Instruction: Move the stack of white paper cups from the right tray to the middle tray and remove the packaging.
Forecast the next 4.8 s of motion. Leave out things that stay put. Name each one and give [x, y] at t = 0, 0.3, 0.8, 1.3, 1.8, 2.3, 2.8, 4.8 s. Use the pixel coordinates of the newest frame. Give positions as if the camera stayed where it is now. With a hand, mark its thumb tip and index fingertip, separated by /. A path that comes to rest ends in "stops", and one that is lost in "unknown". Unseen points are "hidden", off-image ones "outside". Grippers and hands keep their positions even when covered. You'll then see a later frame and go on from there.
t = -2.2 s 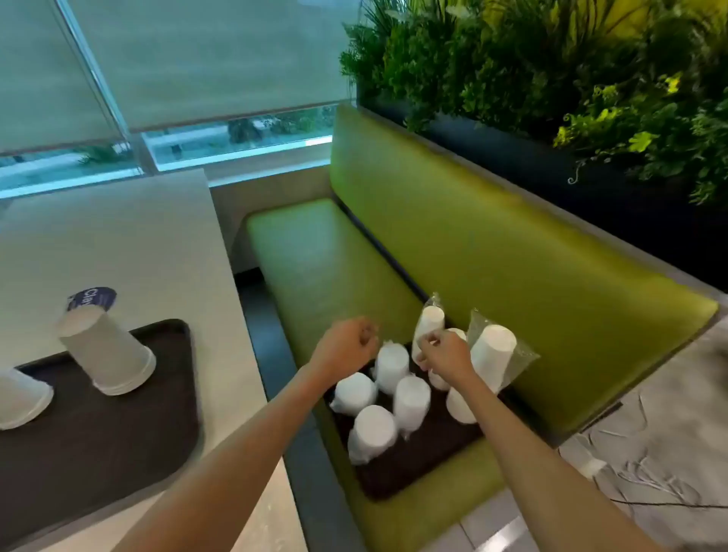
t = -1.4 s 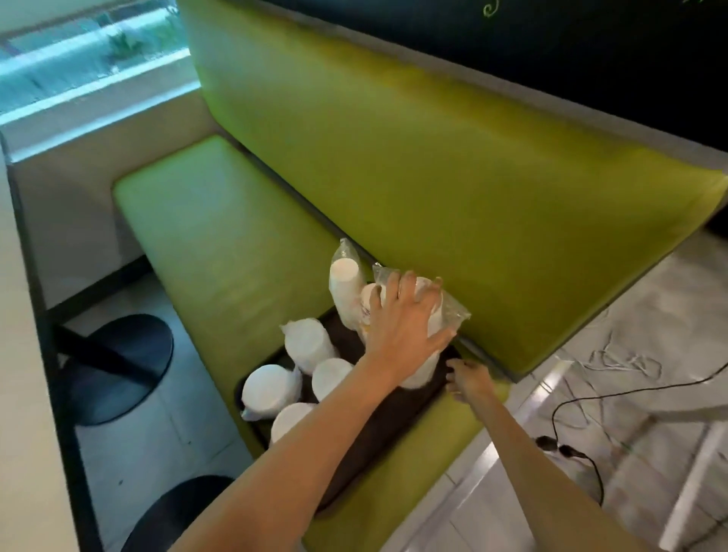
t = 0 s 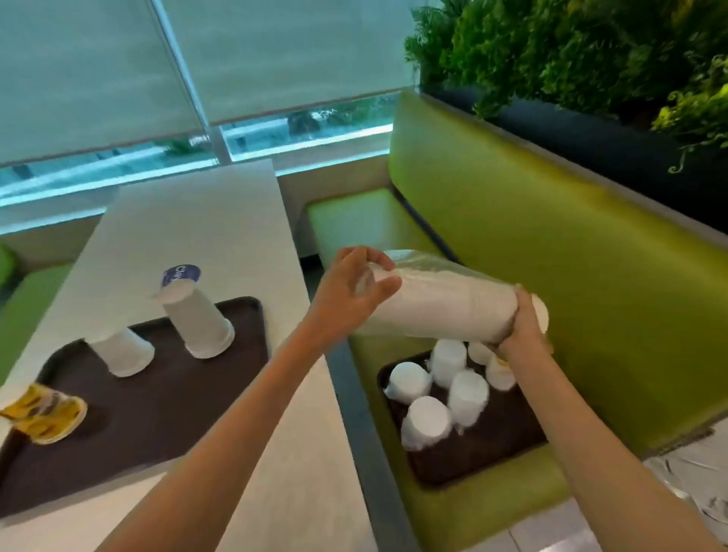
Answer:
tall stack of white paper cups: [449, 306] [283, 316] outside outside outside outside outside outside
clear plastic cup sleeve: [423, 273] [226, 344] outside outside outside outside outside outside
left hand: [407, 281]/[395, 271] [196, 362]/[195, 321] outside/[19, 384] outside outside outside outside outside
right hand: [519, 275]/[523, 320] [360, 241]/[424, 267] outside outside outside [4, 297]/outside [55, 351]/[16, 370] outside

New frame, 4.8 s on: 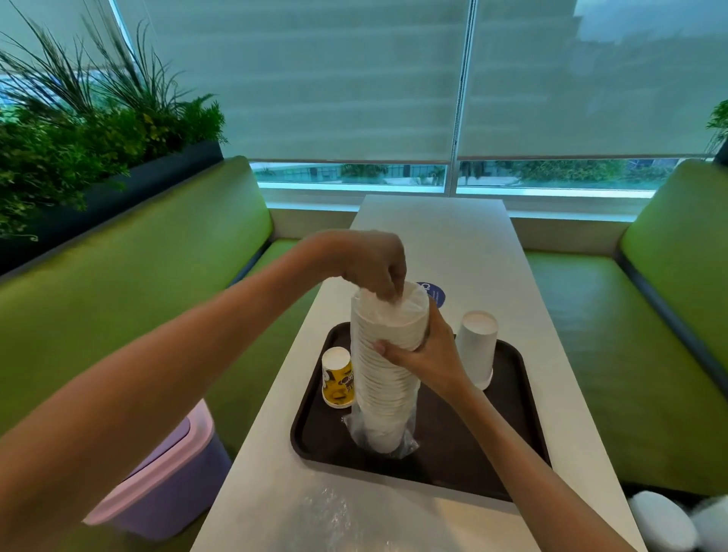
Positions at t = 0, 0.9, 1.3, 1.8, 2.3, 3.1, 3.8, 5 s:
tall stack of white paper cups: [386, 373] [384, 370] [385, 368] [384, 368] [389, 348] [382, 361] [387, 354] [385, 340]
clear plastic cup sleeve: [383, 393] [383, 383] [384, 376] [379, 395] [395, 316] [375, 398] [379, 399] [368, 415]
left hand: [394, 298]/[395, 300] [382, 302]/[403, 287] [380, 229]/[382, 225] [330, 268]/[352, 271] [347, 323]/[379, 327] [330, 293]/[362, 283] [347, 343]/[371, 344] [414, 358]/[378, 306]
right hand: [371, 343]/[401, 289] [373, 343]/[400, 281] [375, 345]/[402, 283] [423, 314]/[431, 276] [435, 334]/[405, 342] [455, 277]/[424, 269] [387, 371]/[407, 338] [357, 379]/[415, 315]

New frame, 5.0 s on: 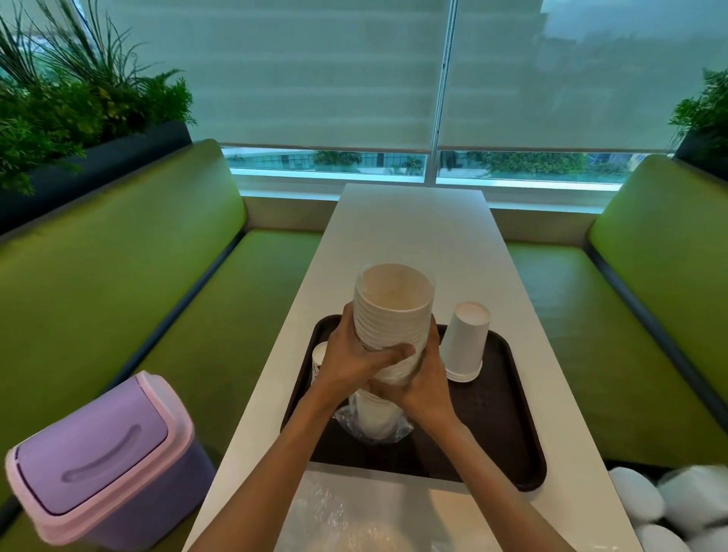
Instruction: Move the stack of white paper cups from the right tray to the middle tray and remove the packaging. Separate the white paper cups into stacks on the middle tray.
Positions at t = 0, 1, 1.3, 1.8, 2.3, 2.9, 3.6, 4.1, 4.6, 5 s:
left hand: [418, 353]/[377, 299] [390, 363]/[366, 316] [344, 370]/[349, 362] [351, 380]/[351, 381] [352, 384]/[351, 385] [366, 403]/[368, 408] [364, 402]/[367, 406] [356, 414]/[362, 414] [351, 387]/[349, 384] [352, 384]/[353, 383]
right hand: [356, 377]/[414, 308] [370, 403]/[406, 344] [408, 397]/[413, 378] [403, 395]/[400, 398] [394, 400]/[393, 404] [394, 407]/[392, 408] [394, 413]/[393, 414] [390, 419]/[392, 416] [410, 392]/[409, 391] [405, 389]/[403, 389]

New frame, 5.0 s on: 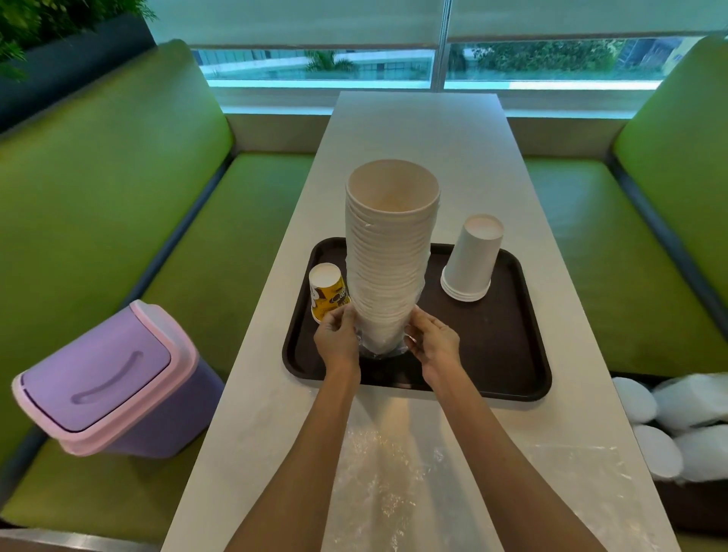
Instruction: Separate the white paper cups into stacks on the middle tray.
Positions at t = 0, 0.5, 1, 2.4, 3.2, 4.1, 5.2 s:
tall stack of white paper cups: [388, 256] [389, 254] [394, 254] [391, 267] [392, 259] [397, 271] [409, 288]
clear plastic cup sleeve: [382, 327] [384, 326] [385, 329] [385, 336] [387, 340] [393, 353] [393, 353]
white paper cup: hidden hidden hidden hidden hidden [394, 194] [418, 211]
left hand: [352, 307]/[353, 306] [354, 310]/[354, 306] [348, 324]/[354, 329] [340, 290]/[358, 290] [341, 266]/[372, 259] [442, 256]/[363, 189] [451, 265]/[378, 205]
right hand: [408, 310]/[406, 310] [409, 312]/[406, 311] [409, 319]/[409, 324] [436, 296]/[411, 289] [428, 270]/[397, 263] [372, 221]/[381, 144] [373, 223]/[393, 174]

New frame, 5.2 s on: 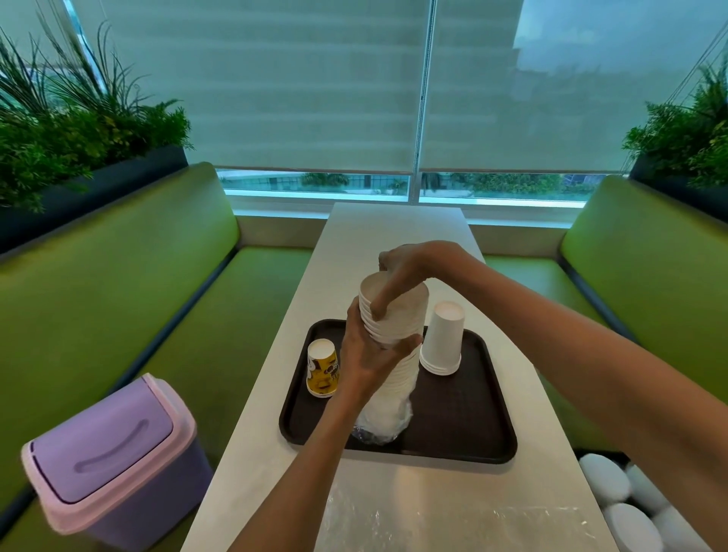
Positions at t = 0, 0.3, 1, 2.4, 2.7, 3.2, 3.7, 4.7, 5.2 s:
white paper cup: [394, 296] [394, 291] [412, 269] [455, 306] [459, 327] stops
white paper cup: hidden hidden hidden [385, 301] [385, 301] [385, 301] [381, 289] [412, 261] [468, 255]
left hand: [419, 335]/[366, 291] [419, 335]/[366, 289] [410, 336]/[361, 287] [416, 344]/[361, 300] [408, 349]/[363, 303] [414, 341]/[363, 297] [407, 333]/[358, 289] [396, 332]/[354, 295] [399, 334]/[357, 295]
right hand: [363, 304]/[376, 270] [362, 296]/[375, 260] [406, 252]/[412, 213] [433, 330]/[468, 298] [456, 265]/[479, 243] [372, 322]/[369, 275] [360, 299]/[372, 281] [433, 245]/[430, 230] [456, 291]/[471, 270]

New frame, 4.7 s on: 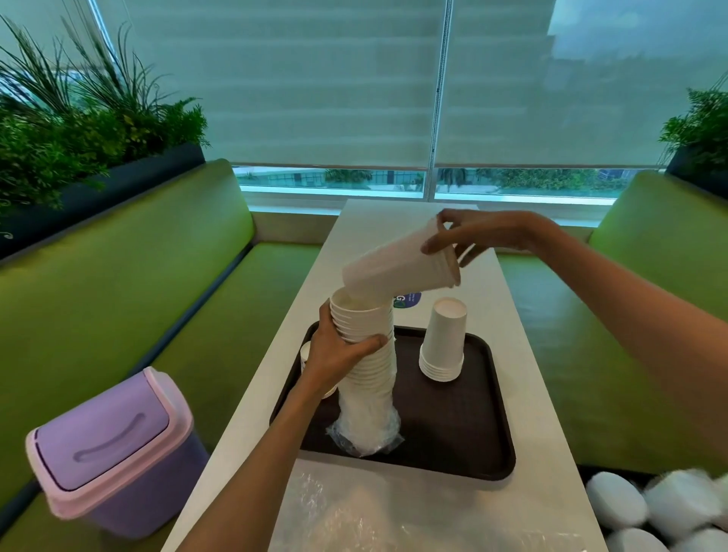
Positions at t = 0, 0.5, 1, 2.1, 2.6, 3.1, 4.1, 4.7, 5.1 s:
white paper cup: [400, 265] [467, 259] [455, 299] [439, 330] [439, 330] [439, 330] [439, 330] hidden hidden
white paper cup: hidden [367, 302] [367, 302] [369, 302] [368, 296] [397, 280] [461, 279] [444, 324] [444, 324]
left hand: [384, 339]/[344, 299] [387, 341]/[347, 299] [392, 342]/[350, 297] [397, 344]/[352, 300] [395, 351]/[350, 308] [388, 350]/[343, 310] [393, 356]/[351, 312] stops
right hand: [423, 249]/[424, 232] [452, 297]/[473, 275] [428, 325]/[469, 299] [349, 314]/[370, 296] [344, 300]/[367, 283] [415, 278]/[413, 244] [436, 308]/[473, 288] [393, 267]/[403, 244] [348, 321]/[367, 292]

